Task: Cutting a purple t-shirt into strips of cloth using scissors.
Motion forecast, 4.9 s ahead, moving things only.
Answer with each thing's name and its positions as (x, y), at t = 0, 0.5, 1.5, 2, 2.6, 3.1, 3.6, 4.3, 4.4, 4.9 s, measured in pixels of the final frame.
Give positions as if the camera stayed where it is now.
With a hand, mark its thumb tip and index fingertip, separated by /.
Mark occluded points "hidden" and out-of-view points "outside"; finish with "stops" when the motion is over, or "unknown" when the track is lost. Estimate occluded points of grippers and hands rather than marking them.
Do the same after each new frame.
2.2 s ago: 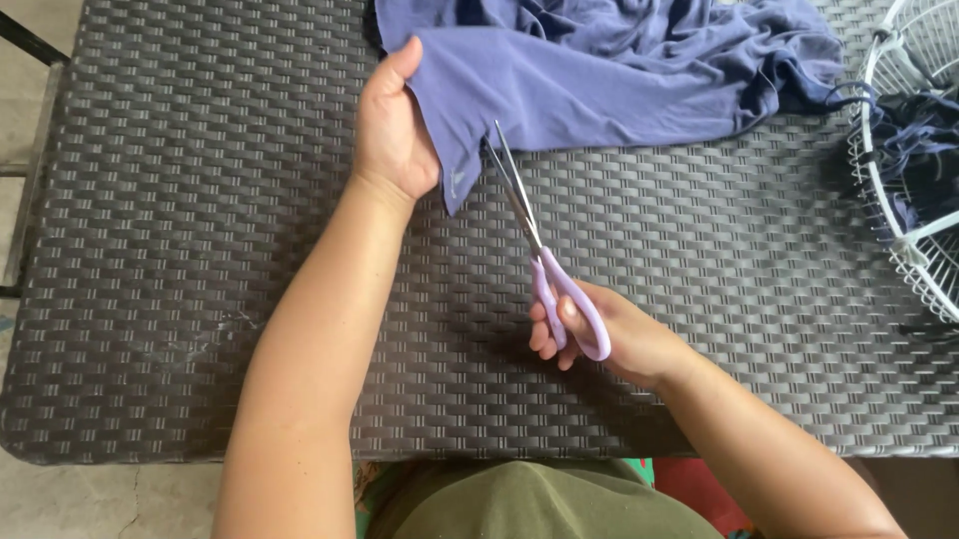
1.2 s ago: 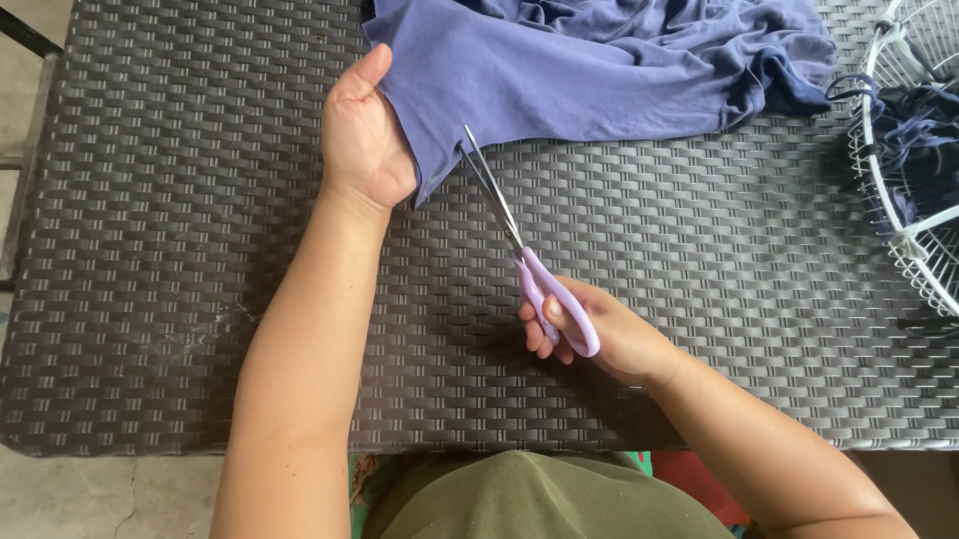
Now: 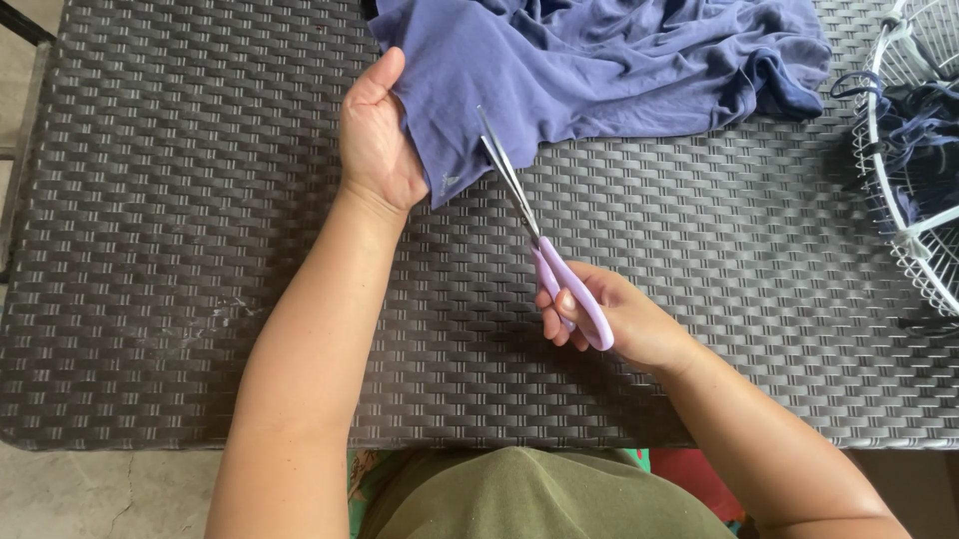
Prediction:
purple t-shirt: (592, 67) (586, 71) (574, 82) (578, 92) (576, 88) (573, 86) (570, 89) (585, 89) (587, 91) (579, 88)
lilac-handled scissors: (541, 243) (528, 250) (616, 141) (748, 70) (605, 176) (615, 188) (568, 205) (571, 295) (568, 290) (558, 277)
left hand: (398, 45)/(467, 22) (456, 149)/(474, 108) (435, 130)/(502, 127) (476, 148)/(492, 149) (480, 150)/(503, 166) (464, 148)/(483, 144) (478, 152)/(492, 130) (468, 179)/(472, 101) (468, 181)/(472, 103) (468, 196)/(469, 107)
right hand: (555, 296)/(541, 300) (542, 291)/(526, 312) (580, 204)/(564, 204) (644, 127)/(688, 101) (563, 221)/(546, 221) (539, 256)/(567, 231) (512, 282)/(527, 255) (595, 336)/(576, 356) (593, 330)/(572, 350) (577, 319)/(563, 337)

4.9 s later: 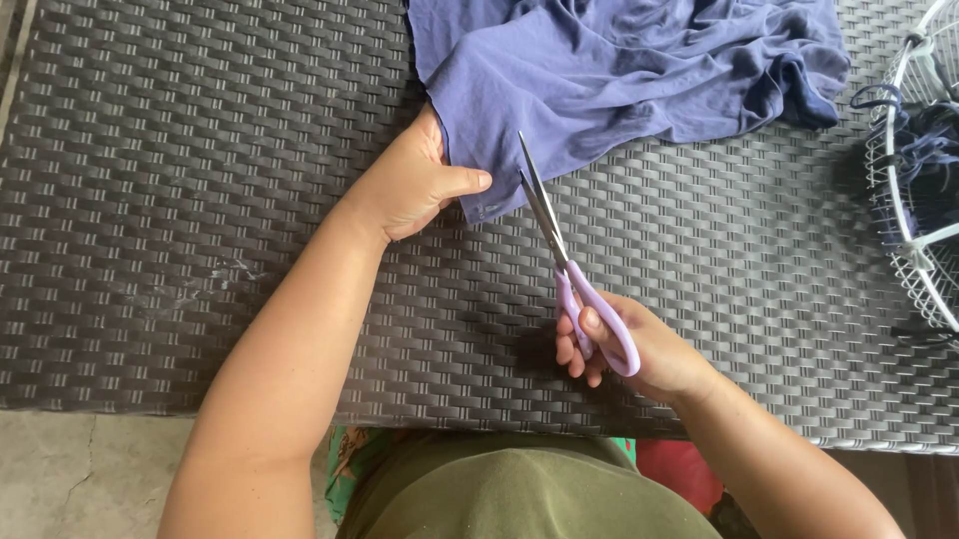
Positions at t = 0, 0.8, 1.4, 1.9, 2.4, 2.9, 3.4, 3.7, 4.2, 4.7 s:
purple t-shirt: (607, 75) (606, 74) (607, 70) (600, 70) (608, 63) (611, 60) (608, 54) stops
lilac-handled scissors: (566, 266) (550, 263) (563, 242) (550, 232) (552, 239) stops
left hand: (483, 177)/(490, 84) (499, 186)/(506, 88) (515, 206)/(514, 100) (516, 206)/(514, 105) (448, 40)/(494, 55) (472, 75)/(486, 31) (494, 86)/(500, 69) (469, 52)/(509, 56) (451, 31)/(504, 37) (461, 72)/(526, 72)
right hand: (584, 310)/(565, 327) (556, 307)/(553, 332) (578, 278)/(551, 303) (550, 272)/(549, 299) (551, 285)/(551, 305) (553, 286)/(555, 307) (552, 287)/(551, 306) (553, 287)/(555, 305) (547, 290)/(549, 307) (549, 286)/(537, 302)

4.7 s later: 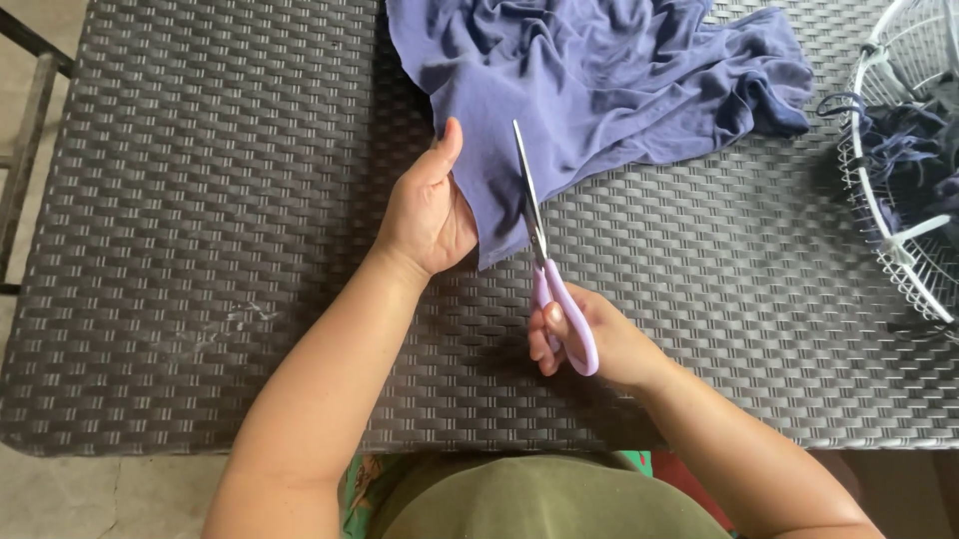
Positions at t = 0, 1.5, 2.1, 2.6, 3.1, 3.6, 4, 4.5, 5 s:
purple t-shirt: (584, 90) (575, 89) (564, 90) (563, 95) (562, 97) (564, 101) (563, 105) (576, 98) (558, 107)
lilac-handled scissors: (542, 262) (553, 289) (533, 280) (535, 275) (534, 258) (540, 247) (540, 254) (542, 280) (526, 291)
left hand: (449, 118)/(508, 113) (475, 85)/(511, 69) (378, 62)/(469, 45) (414, 90)/(494, 82) (427, 99)/(508, 98) (453, 117)/(523, 120) (440, 106)/(509, 112) (475, 153)/(508, 152) (390, 91)/(447, 60)
right hand: (546, 305)/(538, 321) (565, 340)/(554, 347) (534, 324)/(538, 339) (535, 320)/(530, 331) (544, 304)/(525, 316) (545, 293)/(531, 310) (542, 299)/(542, 321) (548, 333)/(544, 336) (533, 335)/(538, 347)

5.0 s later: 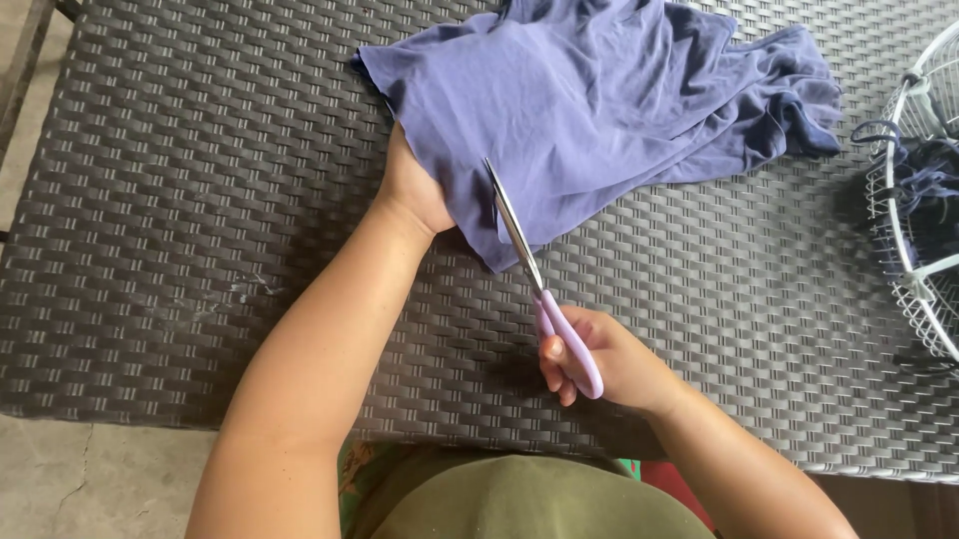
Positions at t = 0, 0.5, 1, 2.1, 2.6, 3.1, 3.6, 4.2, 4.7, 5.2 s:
lilac-handled scissors: (541, 292) (543, 282) (545, 268) (549, 241) (545, 240) (542, 236) (537, 256) (523, 267) (539, 258) (537, 255)
left hand: (424, 71)/(487, 45) (426, 66)/(506, 49) (410, 64)/(532, 70) (419, 77)/(546, 89) (455, 84)/(488, 90) (466, 80)/(467, 96) (466, 128)/(482, 115) (358, 22)/(481, 40) (407, 42)/(477, 49) (410, 49)/(491, 56)
right hand: (546, 338)/(547, 350) (545, 332)/(543, 344) (546, 312)/(532, 325) (554, 286)/(542, 308) (541, 287)/(539, 304) (542, 286)/(538, 301) (537, 308)/(533, 314) (526, 317)/(529, 327) (546, 302)/(535, 319) (548, 297)/(539, 316)

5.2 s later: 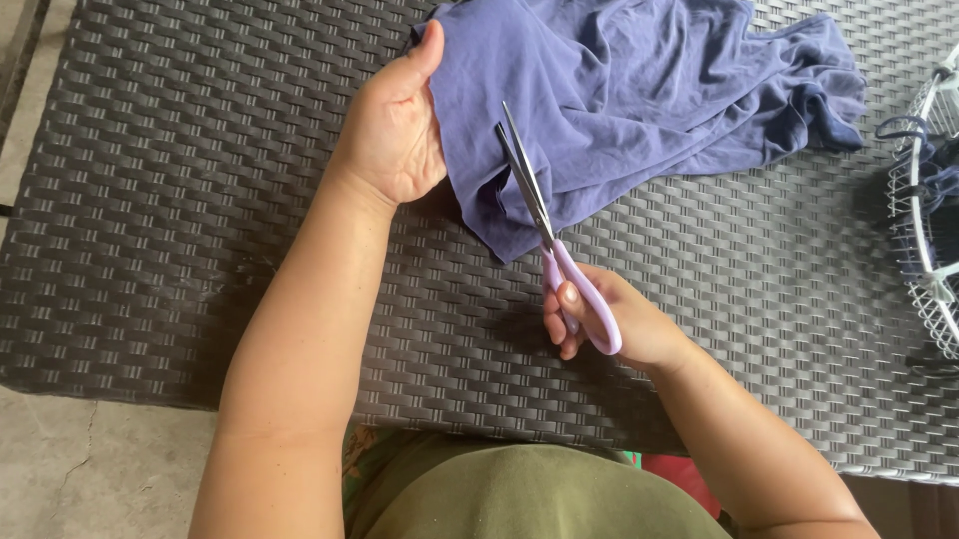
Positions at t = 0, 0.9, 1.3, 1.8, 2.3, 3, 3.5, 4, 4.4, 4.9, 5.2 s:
purple t-shirt: (622, 99) (626, 75) (632, 69) (632, 67) (633, 71) (638, 74) (640, 65) (634, 67) stops
lilac-handled scissors: (551, 243) (554, 242) (564, 226) (564, 223) (566, 206) (559, 220) stops
left hand: (431, 20)/(515, 31) (422, 7)/(508, 22) (461, 22)/(549, 40) (474, 34)/(552, 50) (487, 47)/(568, 72) (510, 78)/(524, 43) (522, 91)/(536, 65) (524, 95)/(533, 52) stops
right hand: (561, 285)/(551, 304) (564, 284)/(552, 298) (568, 266)/(553, 288) (561, 265)/(556, 288) (565, 247)/(554, 272) (558, 261)/(555, 277) stops

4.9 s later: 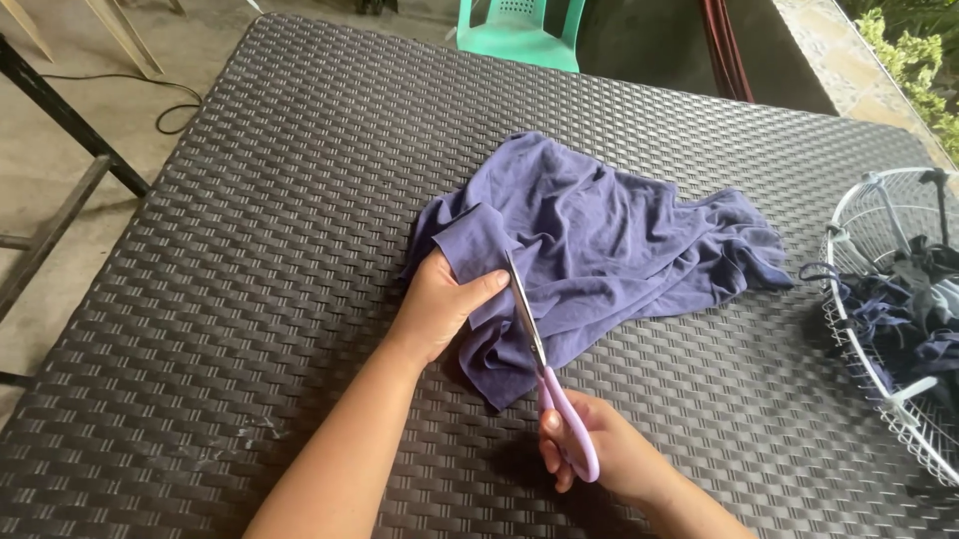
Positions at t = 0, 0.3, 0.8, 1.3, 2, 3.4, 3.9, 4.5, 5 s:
purple t-shirt: (581, 252) (586, 254) (588, 255) (586, 247) (598, 259) (613, 255) stops
left hand: (503, 276)/(505, 241) (505, 277)/(507, 240) (507, 278)/(509, 244) (502, 276)/(502, 239) (516, 302)/(516, 251) (495, 271)/(497, 225) (500, 283)/(498, 223) (510, 308)/(517, 267) (521, 319)/(530, 262)

